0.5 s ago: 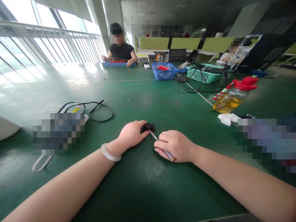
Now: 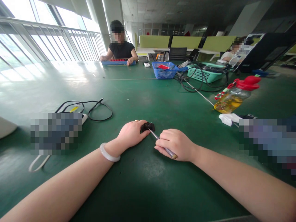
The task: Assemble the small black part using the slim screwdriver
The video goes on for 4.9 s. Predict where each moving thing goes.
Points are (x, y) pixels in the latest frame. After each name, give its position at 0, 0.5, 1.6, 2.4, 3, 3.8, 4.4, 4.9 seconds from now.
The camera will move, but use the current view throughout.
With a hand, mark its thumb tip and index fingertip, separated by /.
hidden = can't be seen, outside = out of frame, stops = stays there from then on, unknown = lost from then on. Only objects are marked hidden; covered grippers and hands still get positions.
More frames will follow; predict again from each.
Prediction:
slim silver screwdriver: (162, 144) (164, 141) (165, 136) (171, 130) (164, 140) (167, 122) (164, 123) (168, 121)
small round black insert: (151, 125) (151, 124) (150, 121) (152, 117) (152, 117) (149, 118) (146, 121) (146, 120)
black rectangular frame: (144, 128) (144, 128) (144, 128) (144, 128) (144, 127) (140, 121) hidden hidden
left hand: (149, 131)/(147, 126) (149, 131)/(146, 127) (149, 130)/(148, 126) (150, 132)/(147, 125) (150, 131)/(148, 124) (142, 122)/(143, 111) (144, 122)/(148, 120) (146, 121)/(150, 118)
right hand: (156, 147)/(161, 148) (157, 145)/(160, 146) (159, 139)/(159, 140) (164, 127)/(164, 134) (160, 144)/(156, 144) (166, 121)/(164, 123) (164, 123)/(161, 124) (168, 119)/(164, 122)

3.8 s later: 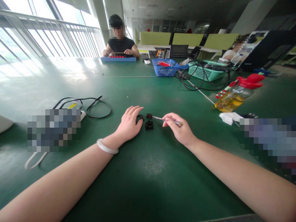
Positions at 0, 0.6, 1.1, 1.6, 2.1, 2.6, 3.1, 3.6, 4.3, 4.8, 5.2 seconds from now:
slim silver screwdriver: (167, 120) (164, 121) (168, 119) (168, 119) (167, 120) (167, 120) (167, 120) (167, 120) (168, 120) (171, 134) (167, 136)
small round black insert: (149, 116) (145, 119) (145, 118) hidden hidden hidden hidden (149, 124) (150, 122) (151, 121) (150, 124)
black rectangular frame: (139, 119) hidden hidden hidden hidden hidden hidden hidden (149, 123) (144, 122) (144, 125)
left hand: (141, 120)/(143, 109) (144, 119)/(147, 118) (145, 118)/(150, 116) (147, 119)/(152, 117) (150, 124)/(153, 120) (150, 123)/(153, 122) (151, 124)/(153, 122) (142, 119)/(150, 116) (152, 127)/(154, 115) (151, 128)/(151, 115) (150, 130)/(152, 117)
right hand: (166, 119)/(163, 121) (164, 120)/(161, 122) (168, 117)/(164, 120) (167, 118)/(164, 120) (167, 118)/(163, 120) (167, 119)/(163, 121) (166, 118)/(163, 121) (166, 118)/(163, 121) (167, 118)/(164, 120) (166, 136)/(166, 138) (163, 136)/(163, 139)

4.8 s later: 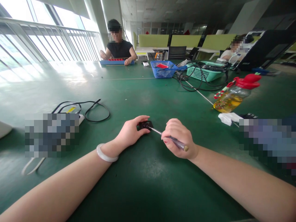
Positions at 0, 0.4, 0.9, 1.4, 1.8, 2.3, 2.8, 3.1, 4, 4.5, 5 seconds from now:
slim silver screwdriver: (168, 138) (164, 139) (161, 146) (160, 139) (165, 128) (166, 129) (167, 130) (165, 134) (175, 121) stops
small round black insert: (148, 124) (149, 126) (149, 126) (147, 122) (150, 122) (162, 121) (162, 121) (162, 121) (163, 124) (156, 139) (155, 137)
black rectangular frame: (142, 125) (143, 128) (143, 128) (142, 128) (143, 128) (143, 128) (143, 127) (143, 126) (139, 124) (135, 124) (131, 124)
left hand: (149, 131)/(149, 118) (148, 133)/(150, 120) (147, 132)/(150, 122) (147, 131)/(150, 121) (148, 132)/(149, 119) (148, 131)/(150, 123) (148, 131)/(150, 123) (147, 131)/(149, 122) (137, 121)/(142, 120) (152, 134)/(155, 121) (154, 137)/(159, 133)
right hand: (164, 139)/(163, 142) (160, 140)/(160, 142) (154, 147)/(156, 147) (155, 141)/(156, 142) (161, 128)/(160, 131) (160, 127)/(161, 131) (160, 126)/(165, 134) (158, 131)/(161, 136) (178, 110)/(174, 122) stops

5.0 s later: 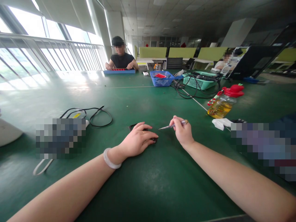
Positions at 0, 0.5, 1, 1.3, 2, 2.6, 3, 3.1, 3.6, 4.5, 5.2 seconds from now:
slim silver screwdriver: (173, 126) (171, 126) (171, 126) (171, 126) (170, 127) (169, 127) (169, 127) (169, 127) (162, 141) (157, 145) (162, 134)
small round black insert: (154, 140) (139, 121) (139, 121) (143, 126) (144, 128) (144, 130) (145, 130) (145, 130) (146, 129) (147, 130) (149, 123)
black rectangular frame: (132, 128) hidden hidden hidden hidden (138, 127) (143, 126) (145, 128) (142, 131) stops
left hand: (153, 140)/(158, 137) (138, 121)/(141, 116) (142, 124)/(142, 117) (144, 127)/(147, 121) (144, 129)/(151, 127) (137, 128)/(139, 120) (144, 128)/(144, 116) (146, 131)/(147, 118) (144, 133)/(147, 120) (144, 134)/(147, 125) (145, 134)/(146, 120)
right hand: (174, 117)/(171, 127) (172, 118)/(169, 127) (171, 118)/(168, 127) (171, 118)/(168, 127) (170, 118)/(168, 128) (170, 119)/(167, 128) (170, 119)/(167, 128) (170, 119)/(168, 128) (160, 141)/(158, 144) (152, 148)/(151, 148) (159, 133)/(157, 136)

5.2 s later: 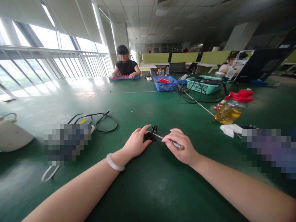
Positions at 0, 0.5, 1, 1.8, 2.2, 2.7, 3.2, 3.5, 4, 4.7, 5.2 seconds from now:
slim silver screwdriver: (168, 141) (167, 146) (165, 148) (170, 130) (177, 132) (175, 132) (174, 132) (174, 133) (174, 133) (167, 147) (162, 156)
small round black insert: (154, 129) (157, 127) (157, 127) (157, 127) (158, 144) (151, 130) (149, 132) (148, 133) (150, 135) (153, 136) (153, 137)
black rectangular frame: (146, 137) (147, 137) (147, 137) (139, 134) (135, 132) hidden hidden hidden (148, 131) (148, 137) (147, 138)
left hand: (150, 140)/(151, 126) (150, 141)/(153, 132) (151, 141)/(152, 131) (146, 133)/(149, 126) (158, 151)/(162, 137) (149, 132)/(152, 127) (147, 131)/(151, 129) (142, 130)/(144, 124) (147, 133)/(150, 122) (151, 143)/(153, 129) (151, 141)/(154, 134)
right hand: (165, 140)/(163, 143) (164, 144)/(162, 148) (161, 150)/(159, 151) (169, 129)/(165, 130) (183, 122)/(174, 132) (181, 123)/(173, 132) (179, 123)/(171, 132) (179, 123)/(172, 132) (179, 123)/(172, 133) (166, 148)/(161, 150) (160, 158)/(158, 159)

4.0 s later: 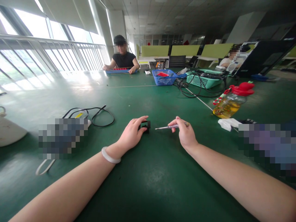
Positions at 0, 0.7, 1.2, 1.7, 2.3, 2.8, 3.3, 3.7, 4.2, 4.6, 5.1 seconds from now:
slim silver screwdriver: (172, 126) (163, 141) (159, 150) (159, 151) (159, 152) (162, 143) (166, 135) (165, 136) (168, 135) (167, 138) (167, 139)
small round black insert: (147, 129) (150, 130) (150, 131) (151, 130) (151, 130) (149, 128) (152, 126) (156, 123) stops
black rectangular frame: (145, 125) (144, 131) stops
left hand: (144, 127)/(147, 116) (149, 137)/(150, 123) (148, 135)/(151, 128) (148, 134)/(151, 127) (148, 135)/(151, 127) (149, 136)/(151, 124) (149, 135)/(150, 122) (149, 137)/(151, 129) (149, 137)/(151, 129) (150, 137)/(151, 128) (150, 135)/(151, 125)
right hand: (176, 117)/(169, 127) (163, 142)/(158, 143) (157, 151)/(155, 152) (156, 153)/(158, 155) (154, 153)/(157, 155) (159, 145)/(159, 148) (162, 134)/(162, 139) (161, 134)/(161, 139) (162, 130)/(163, 139) (162, 135)/(162, 143) (163, 139)/(162, 144)

